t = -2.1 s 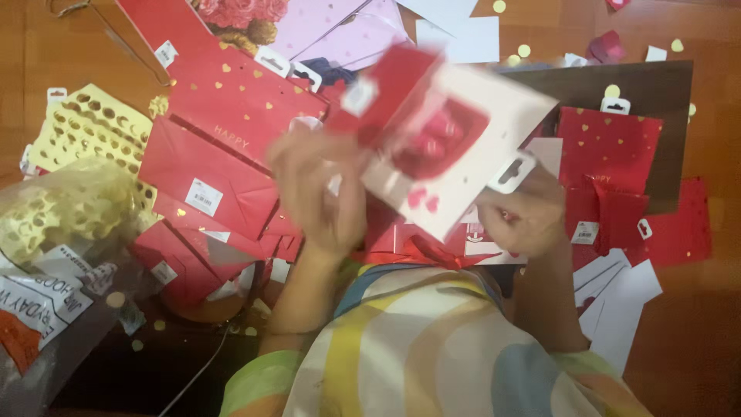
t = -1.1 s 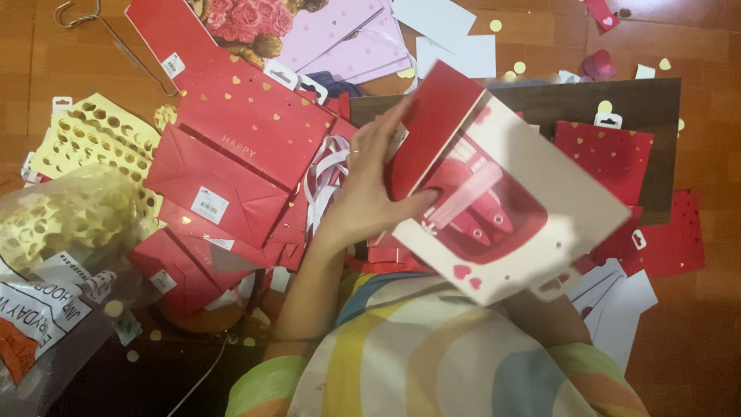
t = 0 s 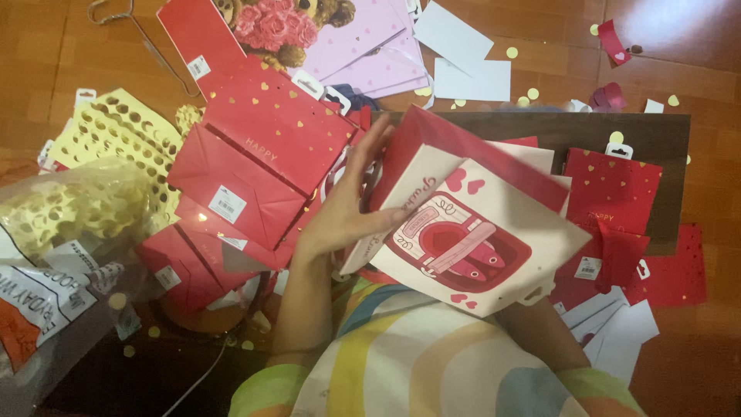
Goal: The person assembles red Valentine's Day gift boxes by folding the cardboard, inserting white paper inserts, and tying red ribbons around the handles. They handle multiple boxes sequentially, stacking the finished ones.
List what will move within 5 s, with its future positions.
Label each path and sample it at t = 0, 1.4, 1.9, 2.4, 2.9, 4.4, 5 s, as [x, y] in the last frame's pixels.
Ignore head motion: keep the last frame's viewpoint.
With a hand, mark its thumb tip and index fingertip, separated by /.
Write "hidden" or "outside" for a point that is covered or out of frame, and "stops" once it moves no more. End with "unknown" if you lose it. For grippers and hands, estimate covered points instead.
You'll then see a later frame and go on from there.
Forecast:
red and cream gift bag with fish tin print: [463, 220] [379, 153] [254, 134] [244, 137] stops
red and cream gift bag with fish tin print: hidden hidden hidden [441, 166] [469, 177] [442, 149] [443, 152]
white cardboard insert: hidden [397, 189] [335, 174] [514, 127] [527, 121] [504, 64] [504, 64]
left hand: [406, 218]/[383, 119] [328, 170]/[295, 123] [225, 169]/[167, 146] [386, 163]/[382, 124] [470, 167]/[467, 122] [440, 185]/[408, 118] [444, 186]/[423, 124]
right hand: [436, 205]/[440, 206] [434, 161]/[436, 151] [370, 149]/[368, 131] [555, 123]/[570, 112] [566, 115]/[583, 81] [450, 151]/[442, 136] [442, 154]/[446, 150]

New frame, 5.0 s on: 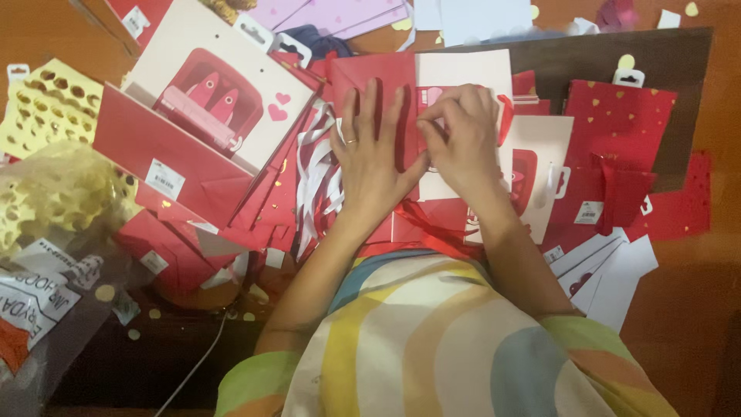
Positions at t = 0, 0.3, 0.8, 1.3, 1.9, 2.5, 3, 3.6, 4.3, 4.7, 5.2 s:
red and cream gift bag with fish tin print: [423, 122] [425, 124] [424, 145] [437, 159] [415, 143] [409, 126] [398, 121] [397, 111] [387, 115] stops
red ribbon handle: [505, 118] [505, 118] [508, 145] [511, 171] [496, 149] [483, 111] [461, 98] [431, 95] [431, 107] [424, 105] [416, 109]
left hand: [427, 159]/[397, 91] [428, 158]/[405, 93] [424, 181]/[405, 118] [426, 196]/[412, 132] [413, 172]/[388, 107] [425, 151]/[420, 98] [466, 120]/[453, 116] [439, 111]/[429, 75] [445, 132]/[442, 130] [438, 139]/[431, 134] [430, 141]/[425, 137]
right hand: [422, 124]/[427, 120] [425, 122]/[431, 119] [493, 66]/[498, 64] [471, 47]/[466, 43] [507, 31]/outside [484, 122]/[493, 110] [468, 122]/[469, 102] [467, 134]/[482, 93] [465, 140]/[463, 120] [455, 140]/[455, 118] [457, 145]/[447, 133]

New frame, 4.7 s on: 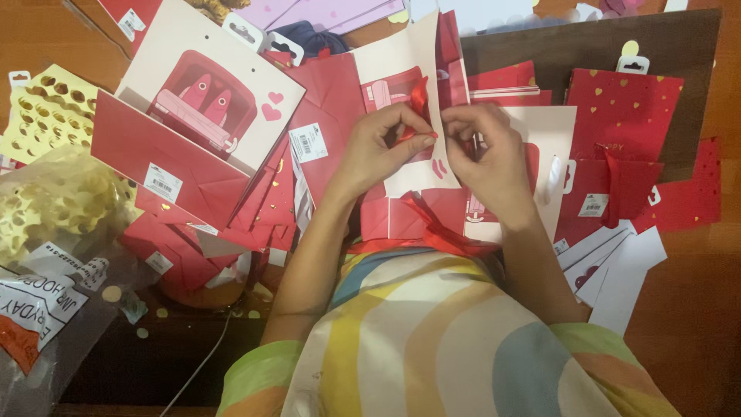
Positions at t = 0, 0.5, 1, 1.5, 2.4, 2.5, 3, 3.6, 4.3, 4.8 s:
red ribbon handle: [415, 107] [407, 112] [417, 113] [414, 112] [408, 112] [407, 105] [372, 130] [381, 121] [364, 122] [365, 126]
left hand: [430, 140]/[424, 135] [423, 143]/[418, 139] [422, 134]/[417, 134] [423, 134]/[425, 130] [415, 134]/[421, 110] [409, 124]/[404, 89] [353, 91]/[358, 99] [409, 114]/[404, 98] [394, 108]/[391, 101] [397, 113]/[392, 105]
right hand: [448, 141]/[446, 120] [449, 148]/[438, 136] [464, 147]/[452, 139] [454, 151]/[451, 145] [453, 145]/[457, 128] [441, 153]/[449, 132] [442, 145]/[444, 143] [421, 112]/[418, 91] [405, 107]/[413, 105] [419, 116]/[423, 109]

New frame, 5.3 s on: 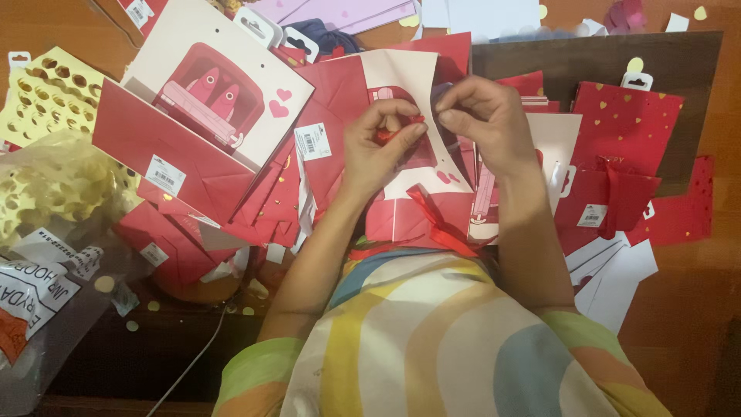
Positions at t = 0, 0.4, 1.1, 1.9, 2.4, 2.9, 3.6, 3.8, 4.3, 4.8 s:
red and cream gift bag with fish tin print: [383, 120] [383, 120] [379, 119] [484, 89] [489, 88] [533, 166] [500, 177] [500, 175] [462, 132] [421, 136]
left hand: [420, 129]/[413, 113] [423, 126]/[418, 105] [424, 124]/[423, 96] [443, 149]/[374, 86] [435, 132]/[358, 52] [455, 210]/[459, 110] [443, 205]/[420, 88] [431, 200]/[406, 87] [368, 141]/[317, 51] [390, 136]/[318, 58]
right hand: [442, 117]/[443, 105] [443, 109]/[444, 101] [442, 100]/[446, 96] [559, 111]/[557, 97] [568, 114]/[575, 98] [527, 106]/[516, 89] [476, 154]/[461, 132] [474, 173]/[458, 150] [540, 168]/[534, 136] [637, 164]/[670, 105]

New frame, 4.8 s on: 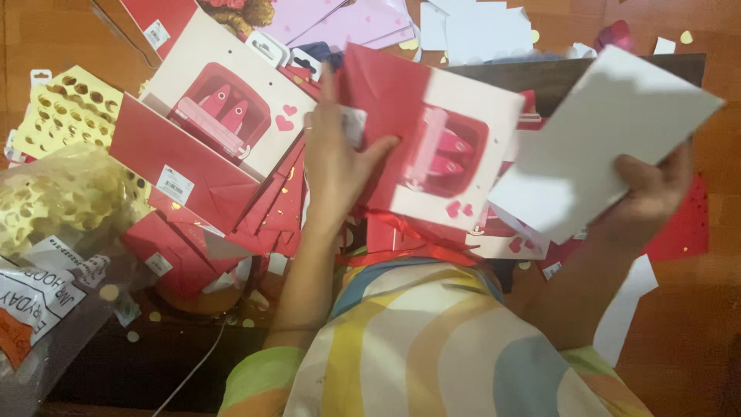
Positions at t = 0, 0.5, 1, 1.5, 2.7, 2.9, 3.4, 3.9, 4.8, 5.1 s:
red and cream gift bag with fish tin print: [423, 141] [439, 109] [392, 117] [400, 131] [391, 123] [396, 121] [390, 126] [392, 124] [384, 140] [383, 142]
white cardboard insert: [604, 145] [645, 183] [488, 146] [488, 21] [518, 25] stops
white ribbon handle: hidden hidden hidden [473, 116] [475, 102] [481, 121] [440, 121] [441, 126] [423, 137] [422, 137]
left hand: [392, 141]/[326, 68] [339, 175]/[373, 178] [404, 138]/[419, 99] [442, 168]/[447, 125] [472, 126]/[477, 109] [476, 117]/[472, 112] [436, 106]/[421, 105] [453, 107]/[448, 106] [440, 133]/[440, 126] [441, 132]/[440, 124]
right hand: [629, 168]/[659, 113] [670, 188]/[662, 158] [528, 148]/[565, 97] [534, 46]/[544, 7] [481, 133]/[496, 91] [466, 139]/[481, 110] [456, 144]/[460, 127] [461, 151]/[465, 131] [460, 121]/[466, 106] [460, 125]/[463, 116]

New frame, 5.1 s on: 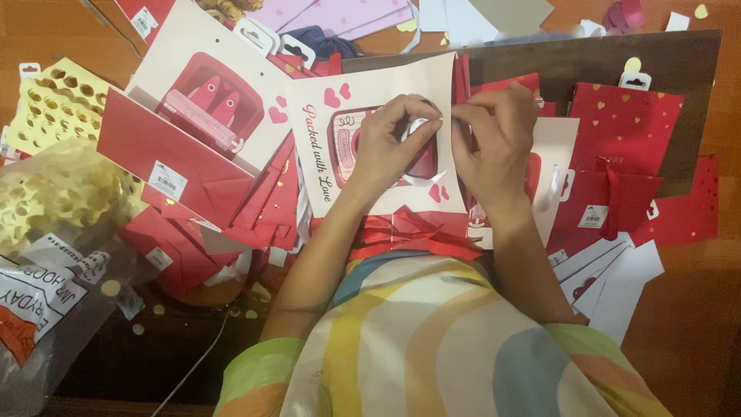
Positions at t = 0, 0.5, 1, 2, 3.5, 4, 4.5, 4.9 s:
red and cream gift bag with fish tin print: [376, 139] [372, 138] [373, 135] [375, 133] [368, 107] stops
white ribbon handle: [417, 133] [418, 131] [413, 132] [437, 142] [434, 102] [425, 111] [420, 116] [396, 109]
left hand: [436, 128]/[435, 119] [433, 129]/[430, 115] [435, 128]/[429, 107] [453, 167]/[439, 144] [446, 114]/[440, 107] [438, 123]/[441, 105] [429, 128]/[435, 108] [419, 119]/[421, 111]
right hand: [456, 120]/[459, 111] [453, 125]/[461, 118] [449, 118]/[447, 108] [471, 103]/[469, 88] [462, 119]/[469, 111] [466, 124]/[474, 117] [451, 123]/[457, 119] [460, 120]/[459, 121]

